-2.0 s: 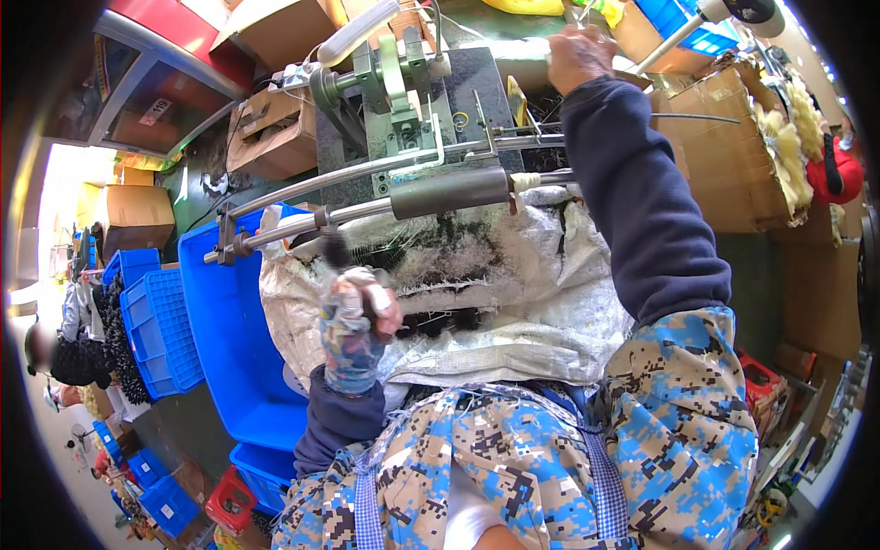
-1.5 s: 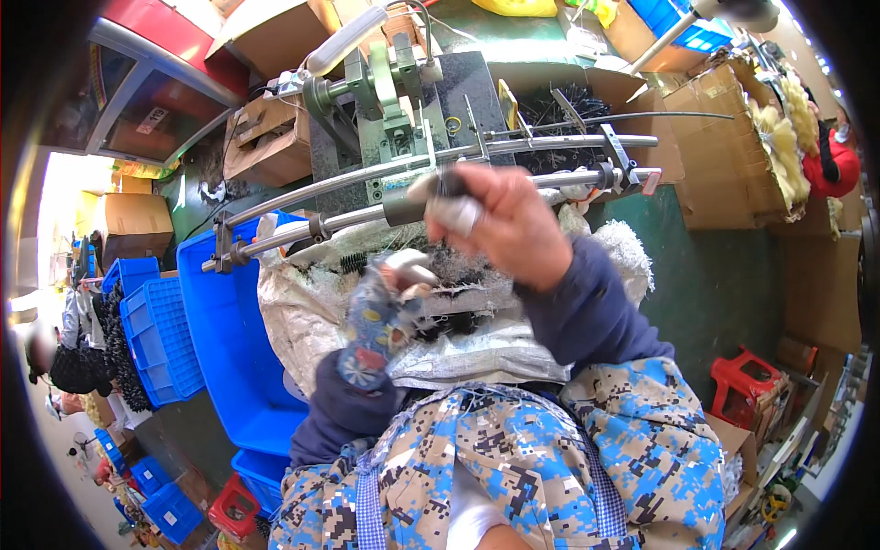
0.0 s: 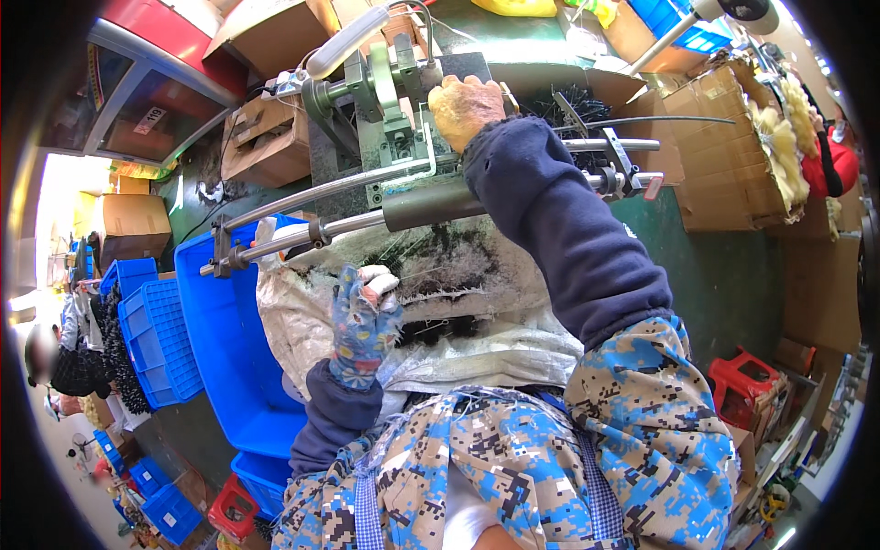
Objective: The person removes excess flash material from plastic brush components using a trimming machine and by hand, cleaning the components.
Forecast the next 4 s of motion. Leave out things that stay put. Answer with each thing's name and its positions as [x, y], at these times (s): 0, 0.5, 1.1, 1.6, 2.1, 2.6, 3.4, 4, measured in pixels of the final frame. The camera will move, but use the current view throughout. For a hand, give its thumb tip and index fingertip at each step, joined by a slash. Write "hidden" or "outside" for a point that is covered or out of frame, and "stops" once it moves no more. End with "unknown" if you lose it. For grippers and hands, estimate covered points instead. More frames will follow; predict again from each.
black bristle wire brush: [374, 282] [380, 283] [390, 284] [393, 295] [388, 300] [375, 290] [434, 108] [430, 97]
left hand: [390, 299]/[396, 279] [402, 302]/[404, 284] [411, 301]/[416, 286] [413, 300]/[423, 286] [414, 308]/[416, 289] [394, 298]/[392, 280] [409, 285]/[393, 256] [400, 271]/[388, 240]
right hand: [446, 110]/[445, 105] [445, 110]/[444, 103] [468, 136]/[474, 108] [460, 138]/[466, 107] [424, 137]/[427, 118] [497, 100]/[492, 93] [458, 117]/[455, 114] [445, 110]/[444, 105]

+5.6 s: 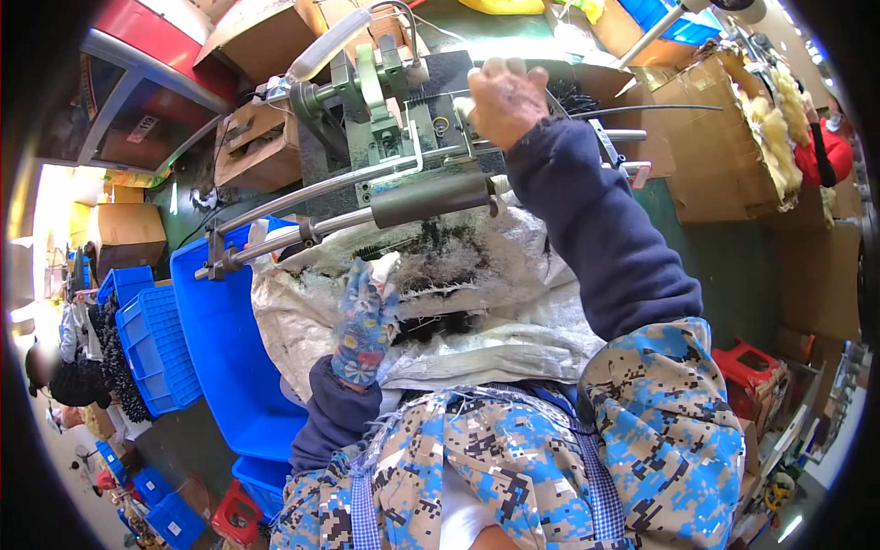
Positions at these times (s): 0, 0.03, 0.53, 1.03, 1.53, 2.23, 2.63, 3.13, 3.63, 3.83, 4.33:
black bristle wire brush: [378, 282] [381, 280] [410, 293] [426, 99] [421, 93] [418, 102] hidden hidden hidden hidden hidden
black bristle wire brush: hidden hidden [374, 254] hidden hidden [394, 275] [387, 276] [399, 282] [381, 277] [418, 184] [422, 90]
left hand: [377, 277]/[384, 261] [376, 273]/[389, 261] [426, 310]/[423, 281] [380, 263]/[370, 231] [387, 258]/[384, 245] [404, 283]/[403, 257] [409, 295]/[390, 258] [394, 285]/[393, 267] [389, 282]/[382, 253] [353, 282]/[335, 252] [363, 283]/[342, 251]
right hand: [479, 104]/[481, 87] [487, 94]/[487, 79] [430, 185]/[441, 149] [455, 111]/[451, 107] [437, 108]/[432, 102] [442, 132]/[455, 103] [420, 143]/[427, 117] [488, 89]/[477, 85] [387, 297]/[389, 253] [448, 184]/[445, 181] [443, 101]/[440, 95]

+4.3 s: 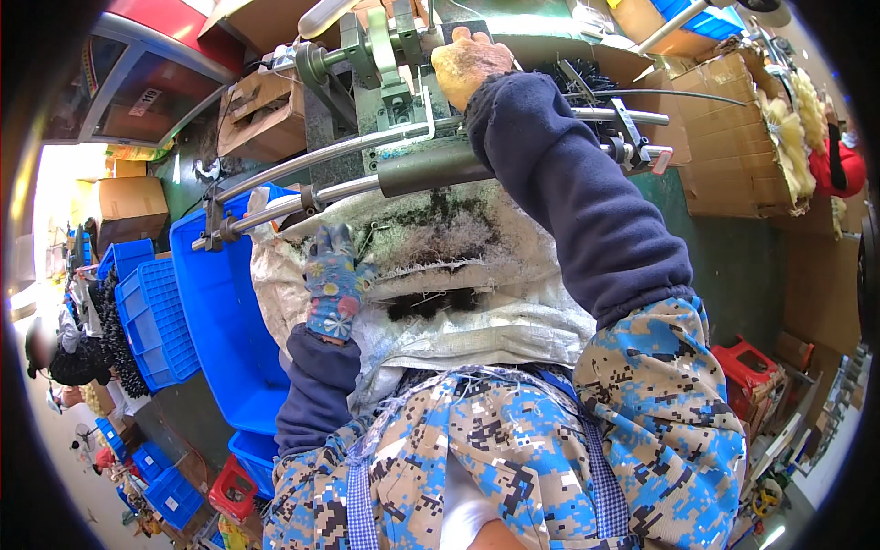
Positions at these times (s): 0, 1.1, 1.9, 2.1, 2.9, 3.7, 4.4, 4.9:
black bristle wire brush: [432, 58] [435, 64] [478, 61] [480, 59] hidden hidden hidden hidden
black bristle wire brush: hidden [386, 231] [406, 246] [409, 231] [447, 101] [426, 57] hidden hidden
left hand: [364, 258]/[342, 225] [385, 288]/[410, 275] [385, 285]/[394, 257] [395, 280]/[400, 244] [467, 304]/[470, 275] [419, 282]/[426, 245] [394, 252]/[389, 231] [403, 259]/[388, 237]
right hand: [453, 70]/[450, 64] [474, 92]/[478, 65] [495, 69]/[500, 52] [503, 54]/[498, 46] [454, 121]/[448, 103] [449, 69]/[443, 61] [449, 74]/[443, 64] [443, 76]/[438, 68]

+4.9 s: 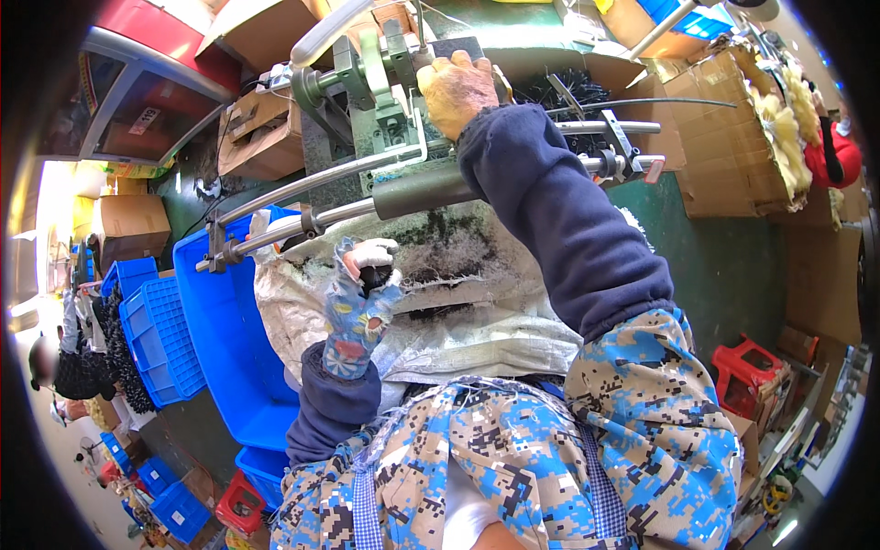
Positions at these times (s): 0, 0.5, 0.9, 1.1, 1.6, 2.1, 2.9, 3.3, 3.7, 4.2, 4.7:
black bristle wire brush: [374, 275] [382, 279] [382, 270] [378, 270] [398, 291] [386, 275] [371, 253] [423, 219] [433, 74] hidden hidden
black bristle wire brush: hidden hidden hidden hidden hidden hidden [346, 268] [388, 256] [394, 248] [410, 252] [424, 252]
black bristle wire brush: hidden hidden hidden hidden hidden hidden hidden [359, 273] [368, 269] [373, 271] [381, 271]
left hand: [402, 278]/[387, 256] [410, 284]/[394, 262] [408, 276]/[391, 250] [383, 256]/[379, 233] [422, 301]/[408, 272] [414, 298]/[384, 236] [364, 274]/[377, 250] [407, 262]/[404, 257] [408, 269]/[417, 264] [418, 278]/[422, 281] [425, 281]/[423, 276]
right hand: [436, 95]/[432, 86] [442, 94]/[437, 84] [438, 96]/[433, 85] [434, 98]/[438, 87] [467, 117]/[474, 88] [424, 123]/[427, 101] [508, 71]/[510, 66] [417, 241]/[402, 240] [454, 91]/[448, 86] [446, 92]/[442, 87] [444, 94]/[439, 89]

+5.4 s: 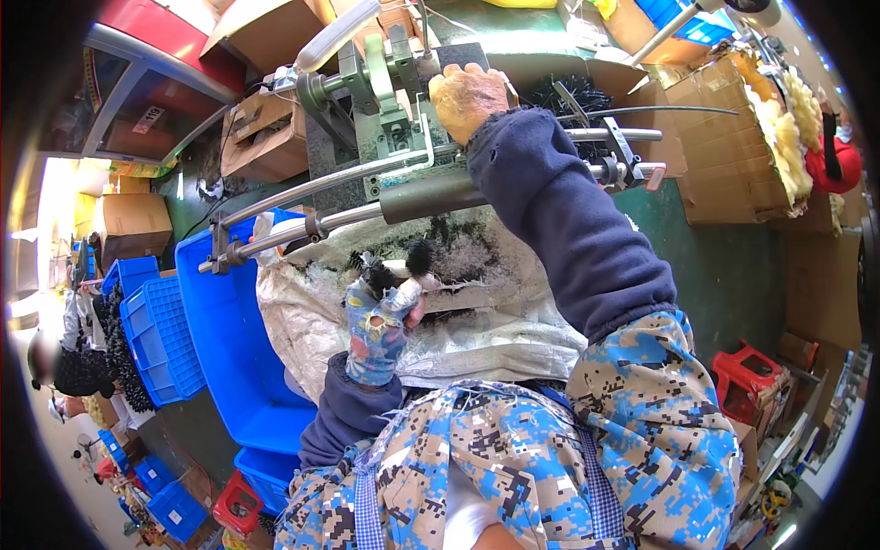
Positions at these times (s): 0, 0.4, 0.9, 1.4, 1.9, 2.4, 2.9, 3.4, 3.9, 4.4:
black bristle wire brush: [419, 257] [417, 254] [391, 225] [414, 251] [396, 256] [383, 250] [429, 216] hidden hidden hidden
black bristle wire brush: [377, 276] [376, 275] [360, 259] [372, 277] [358, 284] [349, 286] [386, 291] [366, 273] [376, 273] [387, 276]
left hand: [414, 284]/[418, 288] [412, 277]/[418, 280] [387, 250]/[372, 226] [404, 274]/[402, 254] [392, 280]/[383, 256] [384, 288]/[385, 274] [424, 290]/[410, 267] [388, 279]/[392, 264] [407, 280]/[380, 246] [417, 289]/[383, 244]
right hand: [449, 99]/[447, 94] [448, 99]/[445, 94] [446, 103]/[445, 93] [459, 124]/[466, 97] [453, 120]/[458, 103] [552, 54]/[547, 48] [410, 233]/[398, 245] [428, 100]/[433, 98] [443, 98]/[441, 94] [438, 100]/[436, 94]

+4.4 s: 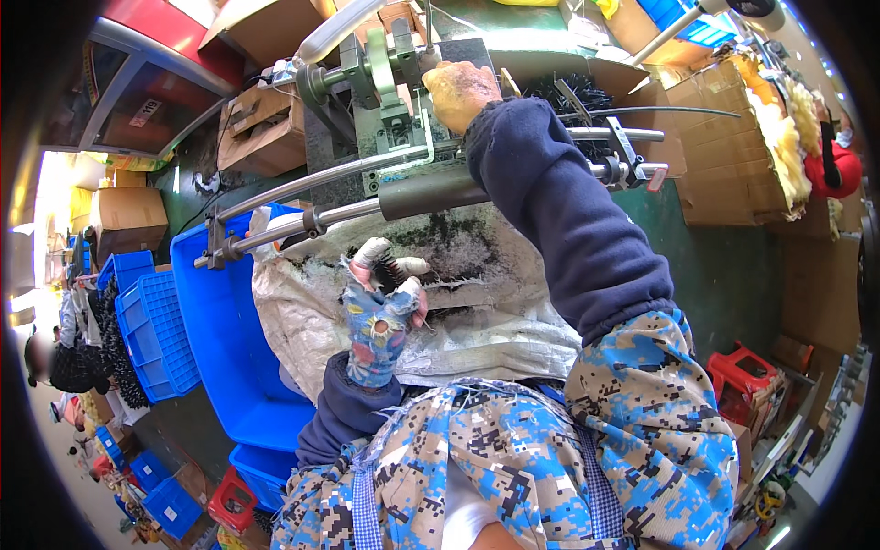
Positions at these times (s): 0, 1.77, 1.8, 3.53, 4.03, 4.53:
black bristle wire brush: [386, 272] hidden hidden hidden [309, 275] [414, 196]
left hand: [417, 286]/[383, 241] [504, 30]/[496, 19] [499, 29]/[491, 19] [449, 85]/[455, 79] [309, 259]/[308, 235] [368, 295]/[337, 259]
right hand: [440, 95]/[439, 89] [417, 94]/[411, 74] [413, 97]/[407, 76] [490, 112]/[482, 86] [559, 48]/[559, 38] [438, 204]/[432, 187]

